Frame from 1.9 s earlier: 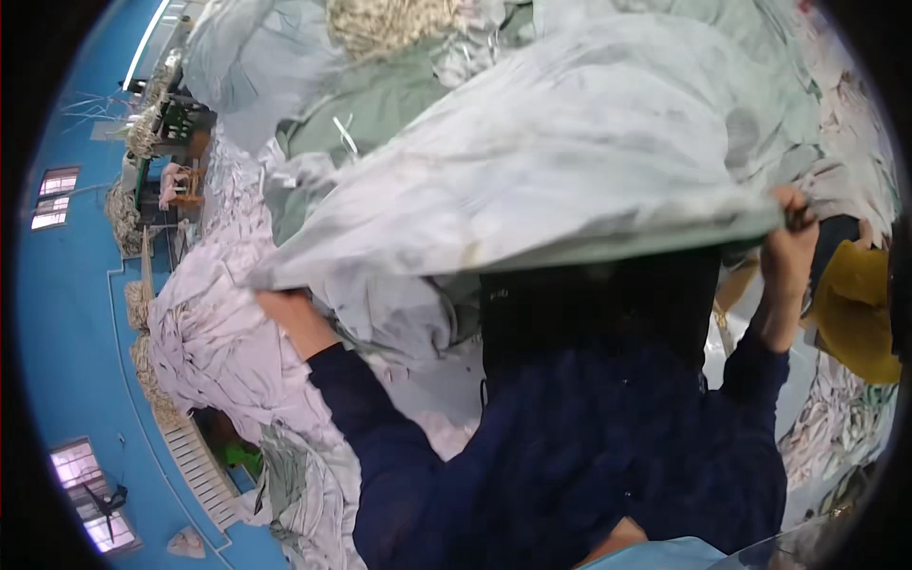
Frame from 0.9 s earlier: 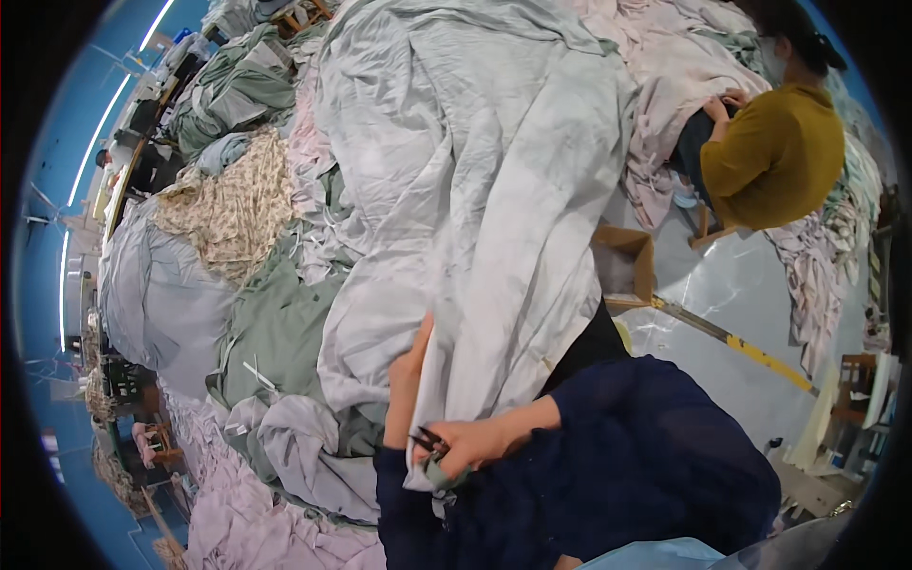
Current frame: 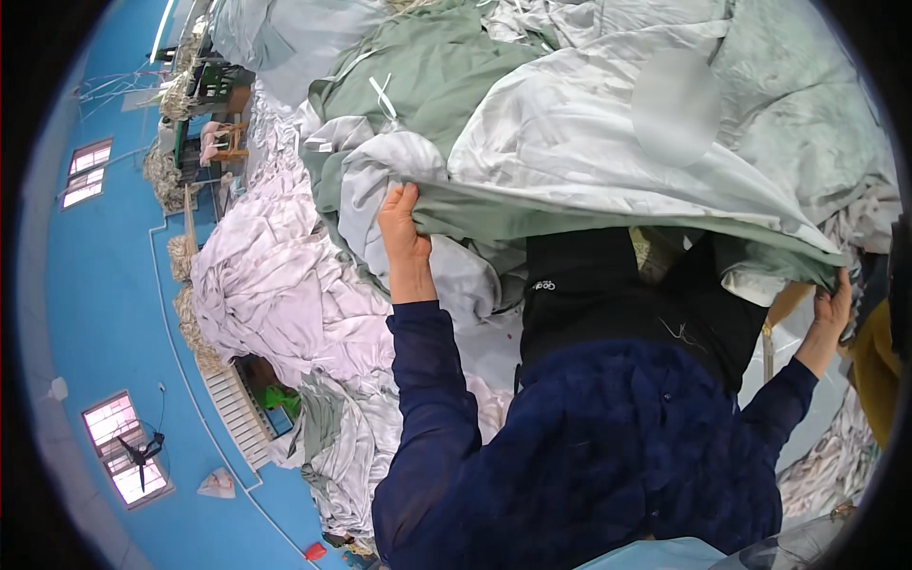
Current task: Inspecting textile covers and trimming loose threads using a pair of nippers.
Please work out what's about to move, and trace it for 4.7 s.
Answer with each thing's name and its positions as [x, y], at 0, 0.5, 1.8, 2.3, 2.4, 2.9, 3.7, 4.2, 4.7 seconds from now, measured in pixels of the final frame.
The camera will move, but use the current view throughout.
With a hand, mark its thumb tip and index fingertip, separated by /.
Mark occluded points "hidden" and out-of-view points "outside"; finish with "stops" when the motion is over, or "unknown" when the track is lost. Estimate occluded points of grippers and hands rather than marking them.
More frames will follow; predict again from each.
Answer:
pale grey and green textile cover: [634, 128] [633, 123] [654, 128] [654, 127] [653, 127] [655, 122] [668, 126] stops
small black thread nippers: hidden hidden hidden [580, 195] [578, 196] [636, 195] [679, 227] [707, 237] [733, 248]
left hand: [409, 184]/[411, 183] [433, 172]/[440, 171] [539, 190]/[530, 168] [554, 184]/[545, 183] [555, 181]/[547, 183] [562, 177]/[554, 181] [581, 200]/[576, 197] [564, 199]/[557, 197] [580, 204]/[569, 196]
right hand: [839, 263]/[835, 257] [836, 264]/[835, 258] [827, 246]/[837, 238] [577, 204]/[576, 188] [577, 201]/[577, 189] [615, 190]/[623, 193] [654, 223]/[663, 229] [806, 296]/[813, 295] [723, 240]/[728, 224]

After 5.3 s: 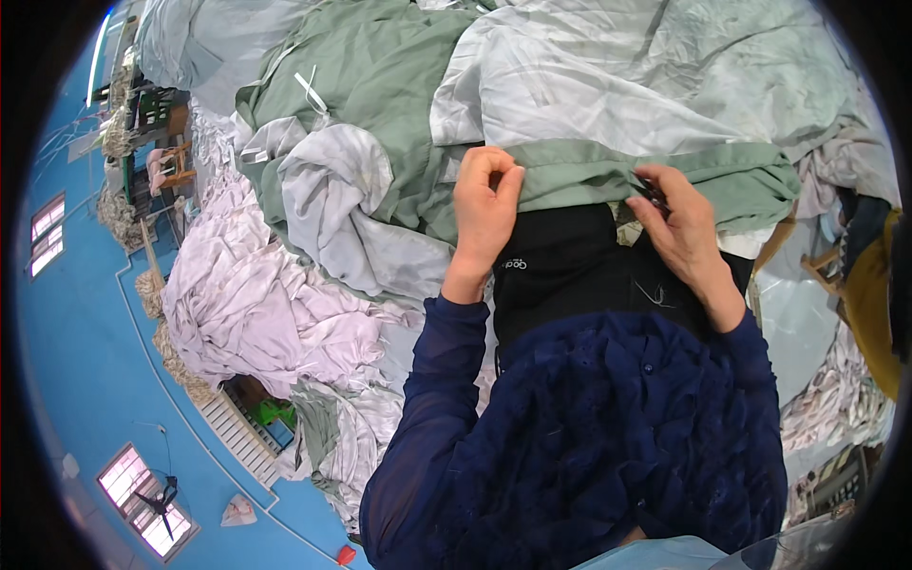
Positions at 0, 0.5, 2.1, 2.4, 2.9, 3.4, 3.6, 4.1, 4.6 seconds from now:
pale grey and green textile cover: [627, 85] [632, 88] [623, 91] [621, 90] [633, 89] [638, 79] [636, 90] [626, 113] [634, 111]
small black thread nippers: [651, 191] [618, 185] [533, 173] [548, 169] [636, 145] [663, 142] [709, 197] [699, 221] [701, 236]
left hand: [520, 172]/[509, 170] [537, 170]/[531, 168] [517, 177]/[508, 177] [506, 183]/[498, 184] [501, 182]/[477, 149] [462, 199]/[459, 190] [441, 219]/[447, 204] [438, 264]/[436, 246] [601, 220]/[612, 219]
right hand: [640, 198]/[645, 172] [613, 194]/[615, 170] [549, 184]/[544, 168] [560, 175]/[556, 154] [614, 155]/[612, 126] [646, 154]/[656, 146] [699, 187]/[704, 179] [700, 213]/[700, 207] [693, 226]/[700, 221]

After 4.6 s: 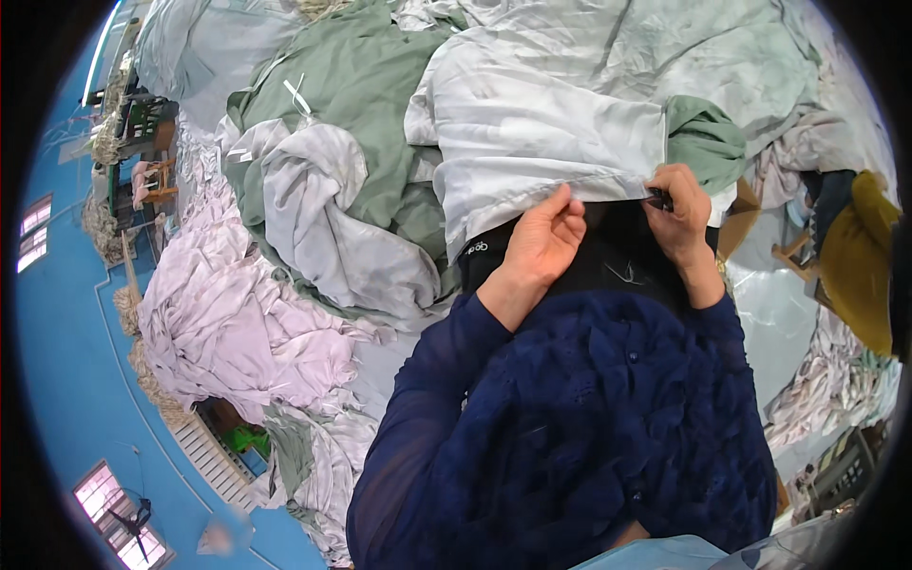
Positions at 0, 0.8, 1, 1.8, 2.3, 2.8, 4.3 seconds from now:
small black thread nippers: [658, 199] [614, 175] [643, 164] [592, 190] [594, 185] [632, 192] [786, 213]
right hand: [649, 193]/[655, 183] [614, 176]/[613, 170] [623, 154]/[627, 153] [594, 197]/[595, 193] [575, 184]/[581, 186] [616, 210]/[620, 211] [776, 209]/[779, 206]

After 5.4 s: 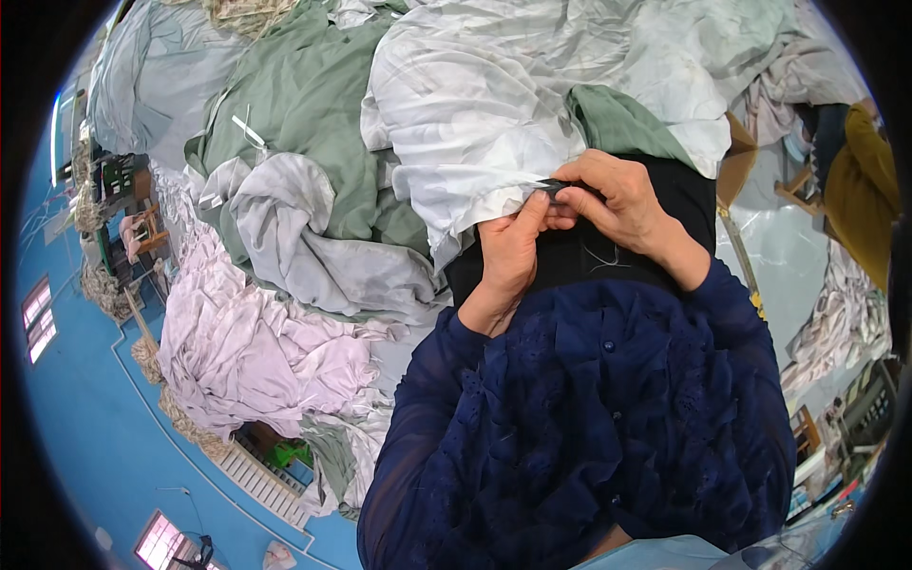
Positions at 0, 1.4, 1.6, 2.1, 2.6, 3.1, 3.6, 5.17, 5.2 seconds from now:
pale grey and green textile cover: [542, 71] [543, 74] [543, 74] [532, 71] [519, 72] [514, 72] [522, 77] [509, 81] [507, 81]
small black thread nippers: [556, 185] [558, 185] [576, 166] [571, 162] [552, 163] [541, 168] [539, 192] hidden hidden
left hand: [538, 190]/[553, 185] [544, 191]/[556, 184] [543, 189]/[555, 182] [554, 193]/[562, 183] [559, 201]/[564, 196] [508, 212]/[511, 206] [516, 217]/[527, 212] [526, 236]/[523, 205] [527, 237]/[523, 206]
right hand: [567, 193]/[566, 180] [573, 190]/[568, 177] [580, 176]/[577, 165] [561, 173]/[564, 171] [545, 177]/[540, 163] [526, 192]/[538, 196] [538, 211]/[525, 187] [728, 163]/[721, 144] [696, 161]/[687, 142]

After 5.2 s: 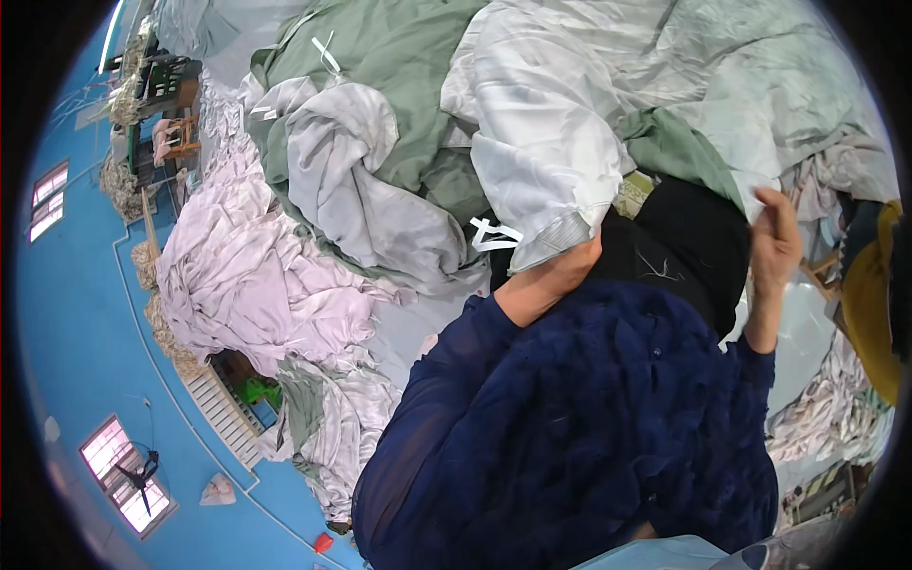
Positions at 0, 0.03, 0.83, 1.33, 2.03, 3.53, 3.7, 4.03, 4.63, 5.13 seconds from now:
pale grey and green textile cover: [606, 83] [604, 83] [609, 79] [600, 77] [601, 73] [604, 67] [604, 64] [608, 66] [615, 64] [615, 60]
small black thread nippers: hidden hidden [616, 153] [567, 162] [601, 116] [679, 106] [681, 124] [645, 129] [571, 142] [603, 126]
left hand: [581, 229]/[587, 198] [581, 229]/[587, 199] [336, 202]/[336, 192] [374, 187]/[381, 178] [482, 164]/[483, 167] [481, 164]/[487, 164] [477, 166]/[483, 165] [457, 176]/[465, 169] [519, 161]/[519, 152] [511, 160]/[516, 150]
right hand: [772, 219]/[771, 200] [747, 207]/[744, 188] [603, 162]/[605, 136] [561, 172]/[555, 146] [571, 133]/[575, 138] [657, 114]/[655, 112] [675, 117]/[677, 116] [692, 124]/[689, 119] [566, 150]/[569, 137] [592, 130]/[598, 129]

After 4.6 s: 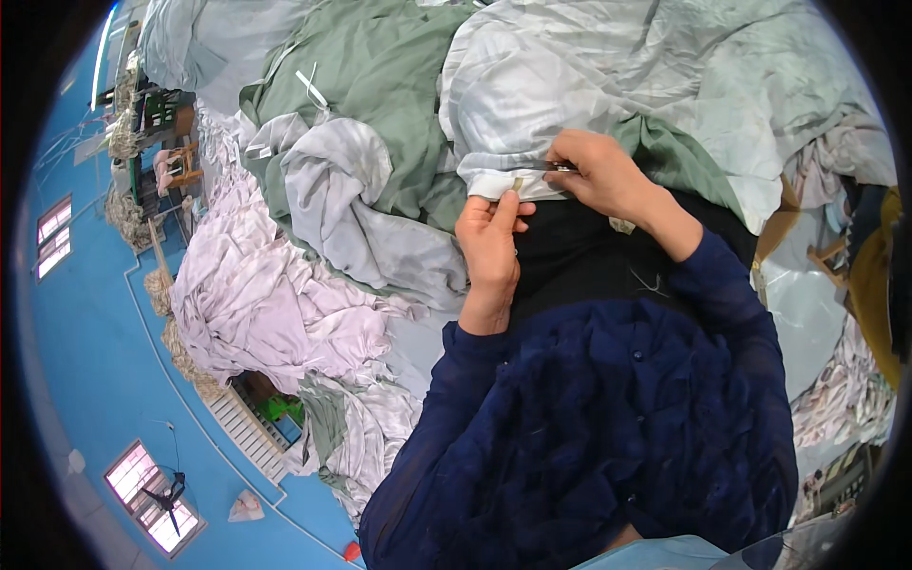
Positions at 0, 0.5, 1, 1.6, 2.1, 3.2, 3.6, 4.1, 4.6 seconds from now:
pale grey and green textile cover: [601, 78] [601, 76] [600, 72] [606, 72] [604, 78] [691, 14] [749, 5] [722, 23] [702, 44]
small black thread nippers: [561, 167] [593, 148] [559, 154] [591, 146] [612, 137] hidden hidden [876, 275] [830, 256]
left hand: [510, 190]/[510, 180] [502, 192]/[506, 180] [509, 204]/[512, 185] [502, 203]/[507, 186] [497, 201]/[500, 185] [496, 204]/[494, 186] [479, 187]/[482, 170] [445, 170]/[453, 159] [446, 166]/[454, 160]
right hand: [557, 175]/[559, 162] [582, 154]/[589, 152] [558, 159]/[555, 147] [579, 162]/[580, 160] [604, 153]/[610, 151] [576, 187]/[576, 183] [671, 178]/[677, 163] [871, 266]/[867, 273] [822, 258]/[825, 244]

